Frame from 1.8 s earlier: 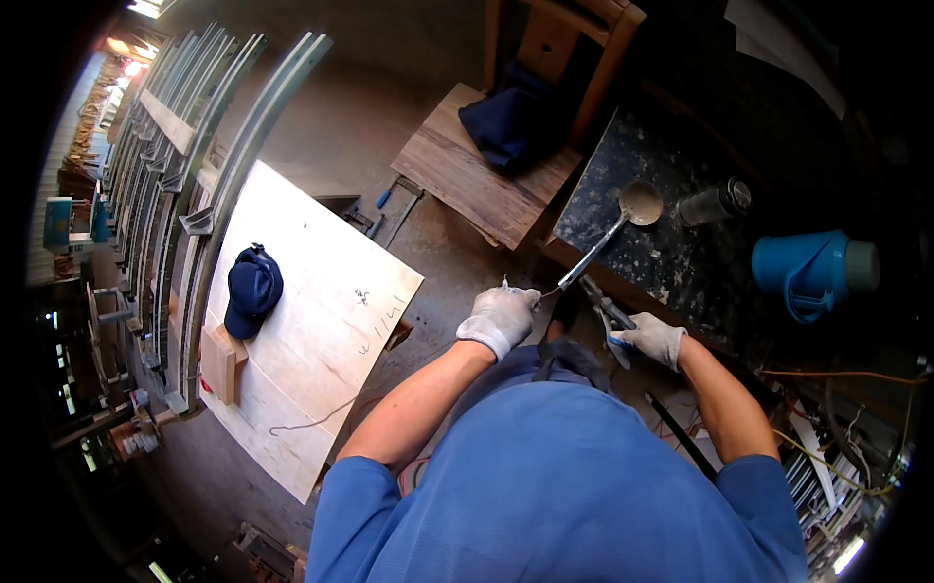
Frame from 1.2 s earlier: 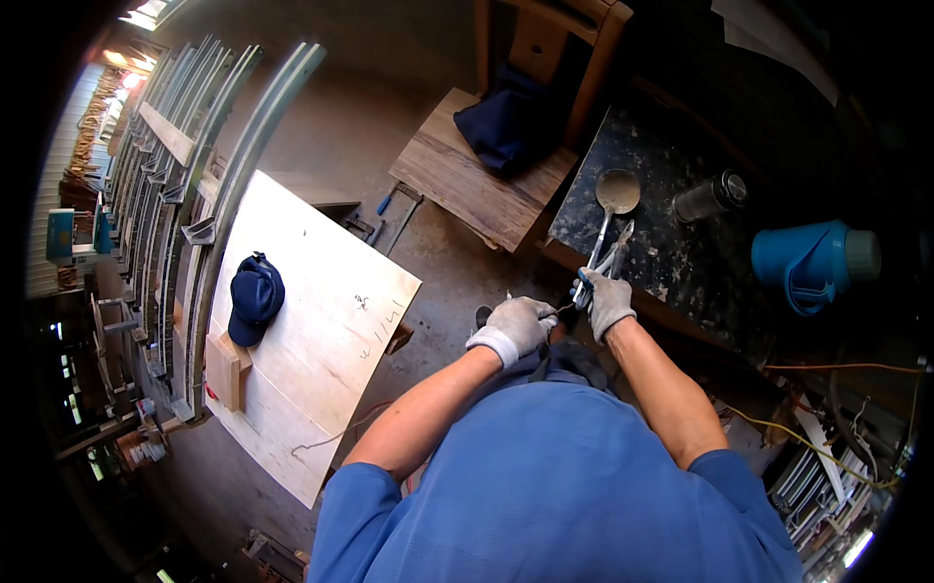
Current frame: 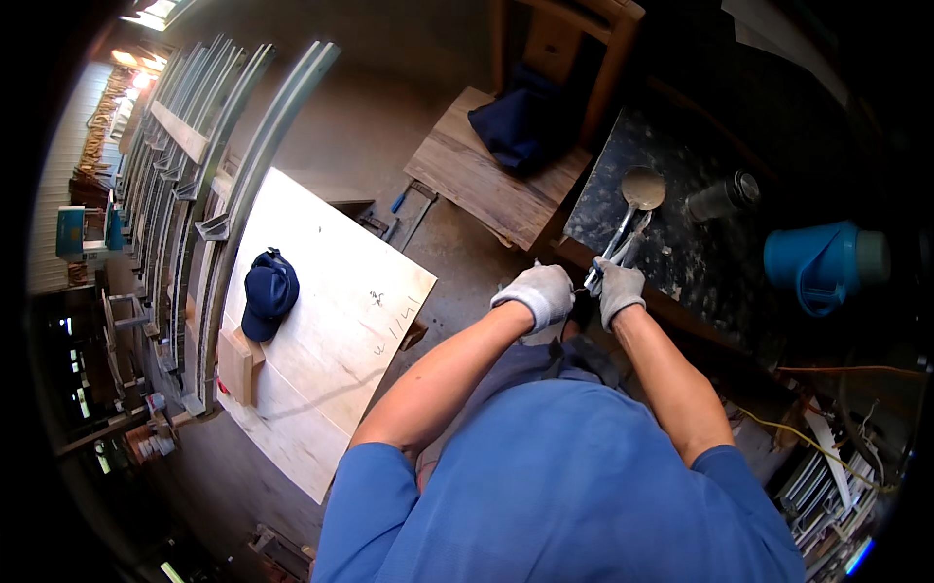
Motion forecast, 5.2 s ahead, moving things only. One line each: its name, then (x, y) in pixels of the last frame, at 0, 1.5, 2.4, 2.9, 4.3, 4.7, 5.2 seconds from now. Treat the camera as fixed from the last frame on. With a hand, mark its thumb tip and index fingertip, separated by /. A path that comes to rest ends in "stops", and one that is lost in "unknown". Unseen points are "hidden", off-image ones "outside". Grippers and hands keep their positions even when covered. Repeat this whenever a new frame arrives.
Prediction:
metal pliers with dark handles: (628, 245) (706, 240) (555, 270) (434, 303) (315, 438) (289, 485) (273, 519)
long-handled metal ladle: (625, 223) (681, 204) (681, 204) hidden hidden hidden hidden
left hand: (566, 299)/(562, 301) (551, 325)/(551, 323) (500, 330)/(498, 310) (483, 403)/(476, 396) (543, 473)/(545, 470) (500, 496)/(502, 491) (373, 538)/(376, 536)
right hand: (593, 259)/(602, 261) (690, 245)/(702, 241) (551, 302)/(553, 290) (451, 319)/(448, 303) (331, 447)/(325, 432) (299, 498)/(308, 491) (280, 526)/(288, 527)

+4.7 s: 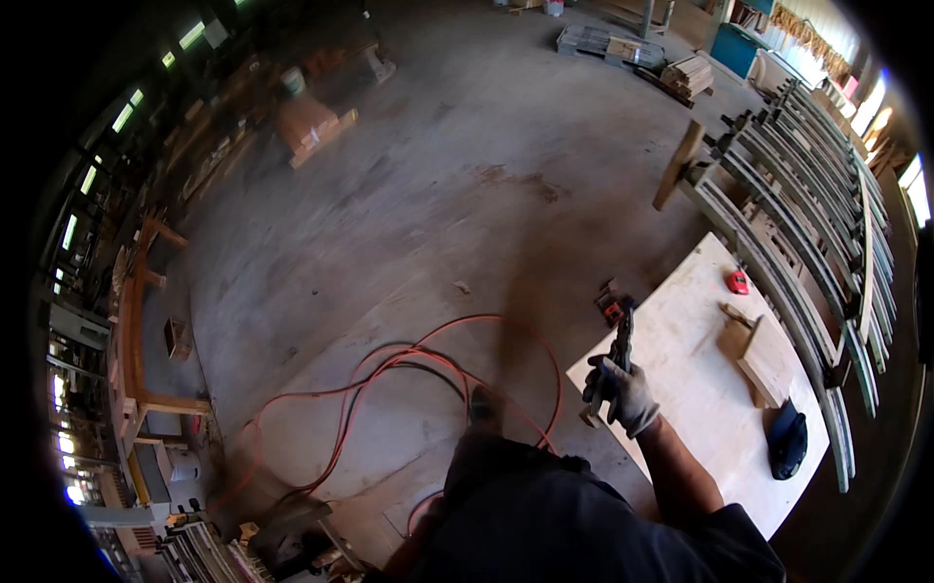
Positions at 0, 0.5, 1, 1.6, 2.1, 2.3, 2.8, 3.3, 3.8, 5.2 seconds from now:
metal pliers with dark handles: (620, 347) (541, 240) (547, 151) (617, 214) (616, 205) (657, 175) (699, 135) (708, 124) (740, 106) (766, 90)
left hand: (448, 506)/(449, 504) (416, 338)/(415, 338) (412, 301)/(412, 303) (464, 202)/(462, 207) (517, 113)/(514, 118) (538, 125)/(532, 130) (587, 108)/(580, 114) (651, 68)/(651, 71) (664, 84)/(659, 87) (719, 72)/(716, 75)
right hand: (601, 362)/(591, 362) (527, 251)/(513, 256) (535, 149)/(530, 159) (607, 209)/(607, 211) (603, 200)/(604, 210) (648, 170)/(652, 177) (689, 129)/(690, 134) (702, 119)/(703, 125) (733, 103)/(734, 104) (762, 87)/(763, 90)

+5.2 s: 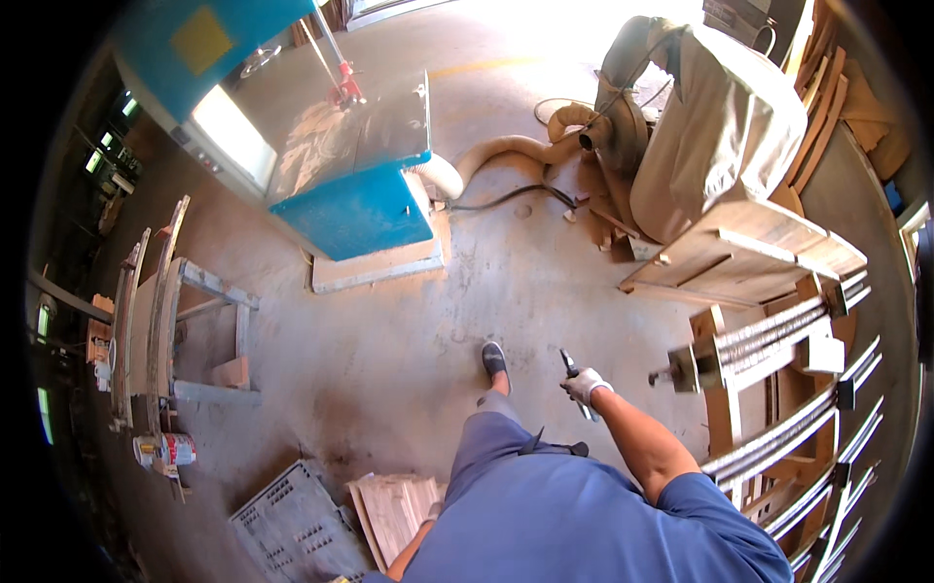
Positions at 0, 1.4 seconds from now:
metal pliers with dark handles: (575, 379) (578, 140)
left hand: (452, 503)/(453, 503) (520, 119)/(519, 127)
right hand: (561, 387)/(568, 390) (564, 142)/(566, 145)

